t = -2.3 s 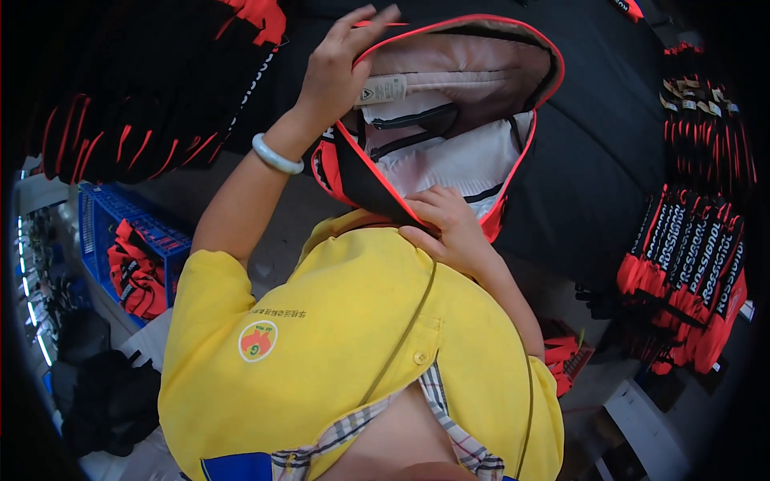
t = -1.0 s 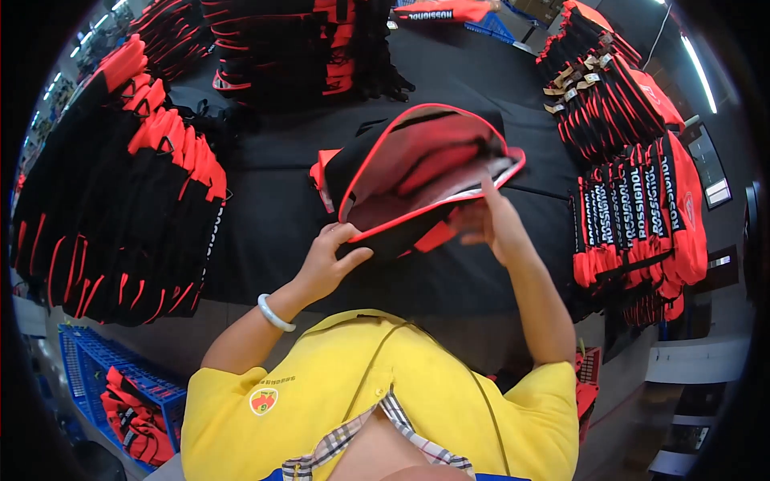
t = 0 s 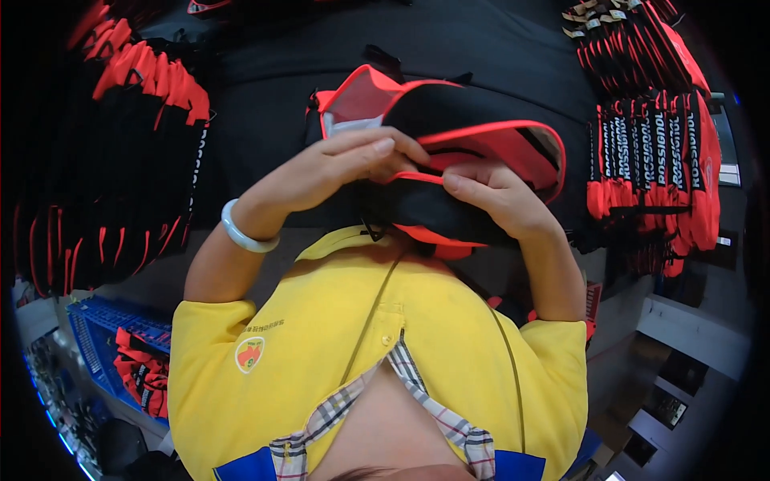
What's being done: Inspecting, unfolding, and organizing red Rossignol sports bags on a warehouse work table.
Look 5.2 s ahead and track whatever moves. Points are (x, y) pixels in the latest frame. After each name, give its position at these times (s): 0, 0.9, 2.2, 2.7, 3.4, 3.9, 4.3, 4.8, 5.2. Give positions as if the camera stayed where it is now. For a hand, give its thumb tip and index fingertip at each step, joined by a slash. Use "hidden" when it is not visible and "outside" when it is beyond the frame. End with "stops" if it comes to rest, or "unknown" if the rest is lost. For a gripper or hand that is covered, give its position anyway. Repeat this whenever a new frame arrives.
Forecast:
red and black Rossignol backpack: (436, 162) (470, 164) (425, 130) (314, 91) (308, 87) (383, 93) (350, 100) (239, 126) (248, 123)
left hand: (393, 144)/(414, 161) (432, 190)/(448, 162) (312, 101)/(294, 122) (144, 36)/(156, 47) (113, 63)/(145, 72) (276, 62)/(276, 8) (156, 160)/(153, 139) (87, 202)/(99, 180) (95, 166)/(100, 156)
right hand: (448, 179)/(435, 194) (531, 219)/(526, 231) (518, 142)/(514, 151) (464, 124)/(436, 125) (496, 99)/(493, 114) (563, 72)/(539, 77) (536, 104)/(515, 117) (381, 171)/(371, 128) (376, 154)/(373, 132)

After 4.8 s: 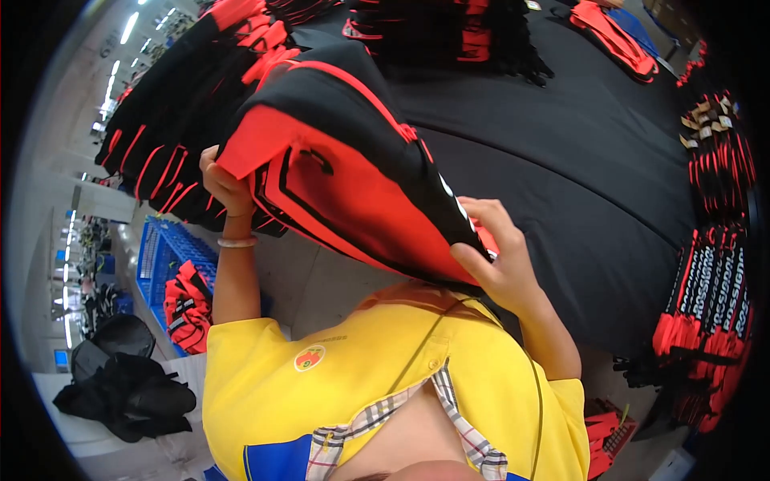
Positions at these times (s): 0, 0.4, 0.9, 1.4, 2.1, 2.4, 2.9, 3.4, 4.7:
red and black Rossignol backpack: (355, 168) (365, 167) (438, 172) (456, 152) (430, 198) (432, 211) (442, 218) (441, 216) (515, 245)
left hand: (213, 166)/(228, 152) (228, 141)/(235, 134) (354, 135)/(330, 98) (350, 65)/(359, 21) (430, 169)/(435, 163) (433, 170)/(443, 172) (440, 173)/(469, 165) (444, 170)/(464, 170) (490, 287)/(511, 298)
right hand: (453, 247)/(458, 209) (460, 230)/(465, 210) (548, 225)/(541, 217) (586, 212)/(578, 214) (446, 234)/(456, 219) (460, 273)/(466, 252) (478, 291)/(480, 269) (480, 282)/(481, 252) (557, 162)/(579, 156)

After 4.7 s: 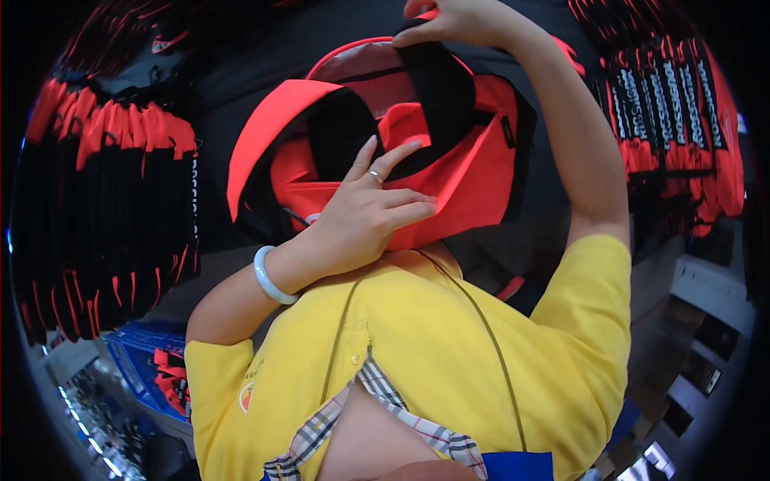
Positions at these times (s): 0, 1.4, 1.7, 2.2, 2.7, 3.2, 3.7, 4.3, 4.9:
red and black Rossignol backpack: (397, 150) (374, 76) (384, 120) (377, 138) (383, 146) (382, 151) (370, 126) (353, 84) (365, 87)
left hand: (396, 209)/(426, 208) (195, 60)/(193, 62) (312, 97)/(346, 107) (318, 117)/(352, 121) (317, 121)/(351, 124) (319, 123)/(355, 127) (333, 181)/(341, 174) (308, 150)/(304, 157) (300, 236)/(285, 224)
right hand: (397, 38)/(426, 23) (535, 41)/(526, 33) (473, 80)/(444, 83) (466, 117)/(438, 115) (465, 122)/(434, 119) (465, 125)/(435, 123) (467, 181)/(450, 183) (440, 124)/(432, 134) (461, 219)/(475, 207)

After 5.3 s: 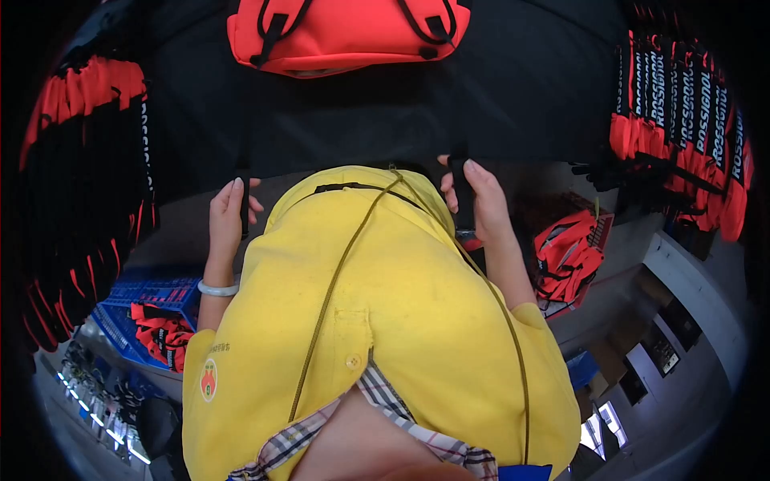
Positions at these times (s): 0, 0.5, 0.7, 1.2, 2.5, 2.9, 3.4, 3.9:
small dark thread snips: hidden hidden hidden hidden (435, 166) (407, 163) (420, 143) hidden
left hand: (242, 182)/(256, 184) (327, 173)/(337, 124) (334, 174)/(344, 124) (359, 165)/(360, 139) (354, 158)/(356, 140) (360, 178)/(364, 158) (370, 185)/(377, 166) (237, 216)/(224, 197)
right hand: (467, 163)/(448, 156) (399, 162)/(395, 101) (382, 165)/(380, 106) (358, 144)/(360, 100) (410, 172)/(420, 148) (393, 168)/(401, 149) (400, 152)/(407, 142) (472, 186)/(484, 170)

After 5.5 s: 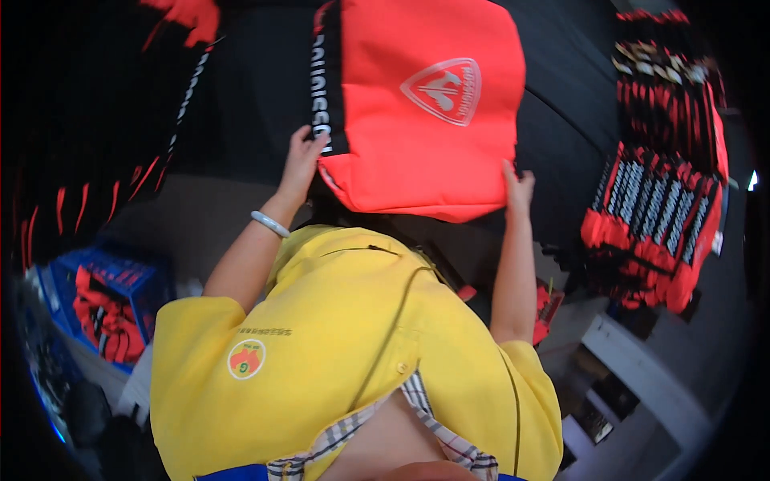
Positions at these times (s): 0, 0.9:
red and black Rossignol backpack: (421, 108) (707, 310)
left hand: (317, 134)/(308, 130) (704, 303)/(715, 275)
right hand: (503, 156)/(510, 156) (682, 395)/(678, 396)

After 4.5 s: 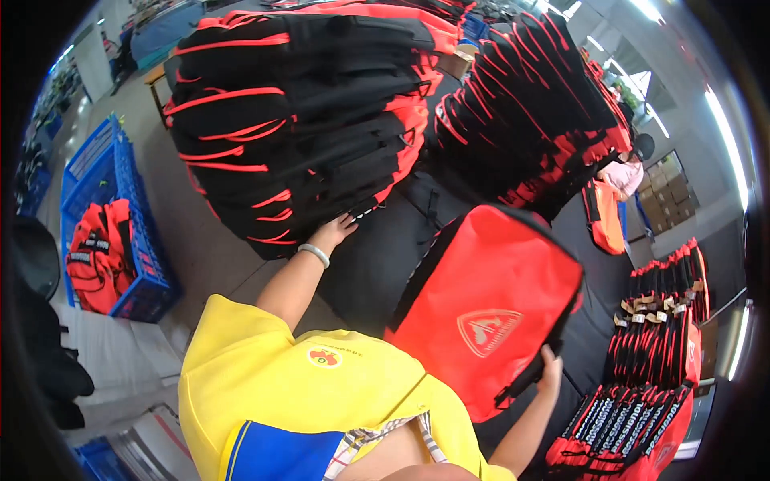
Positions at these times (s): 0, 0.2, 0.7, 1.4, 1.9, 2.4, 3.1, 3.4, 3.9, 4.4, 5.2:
red and black Rossignol backpack: (487, 310) (468, 325) (462, 308) (443, 323) (442, 325) (446, 321) (495, 342) (498, 340) (489, 344) (481, 333) (488, 350)
left hand: (342, 215)/(348, 215) (337, 216)/(339, 209) (332, 191)/(333, 192) (386, 301)/(388, 298) (367, 302)/(368, 303) (370, 293)/(377, 299) (472, 361)/(473, 347) (469, 371)/(471, 362) (409, 346)/(415, 339) (446, 330)/(448, 346) (457, 363)/(463, 353)
right hand: (547, 351)/(547, 345) (516, 372)/(518, 366) (460, 372)/(463, 376) (457, 387)/(454, 382) (455, 386)/(458, 378) (468, 392)/(469, 387) (474, 372)/(484, 373) (475, 373)/(485, 385) (520, 402)/(524, 399) (450, 396)/(457, 397) (427, 411)/(434, 408)

